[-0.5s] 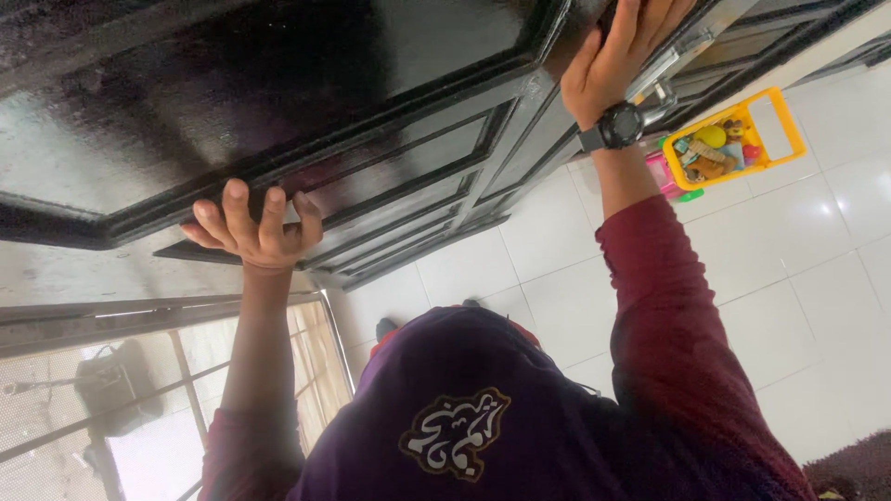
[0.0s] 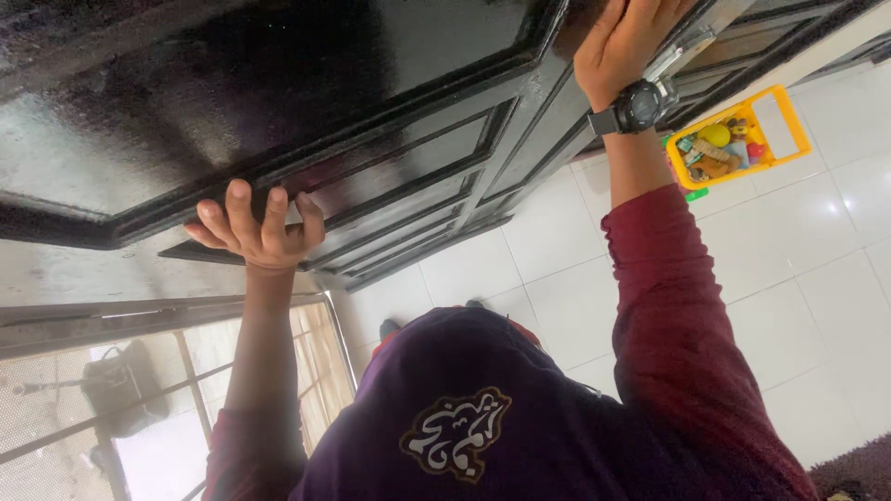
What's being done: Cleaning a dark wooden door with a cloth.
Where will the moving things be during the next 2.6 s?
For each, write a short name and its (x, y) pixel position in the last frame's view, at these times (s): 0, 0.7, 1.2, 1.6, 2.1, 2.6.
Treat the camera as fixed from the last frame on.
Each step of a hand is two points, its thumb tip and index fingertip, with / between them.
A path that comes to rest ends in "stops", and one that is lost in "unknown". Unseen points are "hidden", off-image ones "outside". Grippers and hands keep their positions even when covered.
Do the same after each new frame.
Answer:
dark cleaning cloth: (654, 11) (649, 16) (639, 21) stops
right hand: outside (602, 18)/outside (591, 44)/(618, 6) (587, 46)/(613, 10) (603, 15)/outside (593, 33)/outside

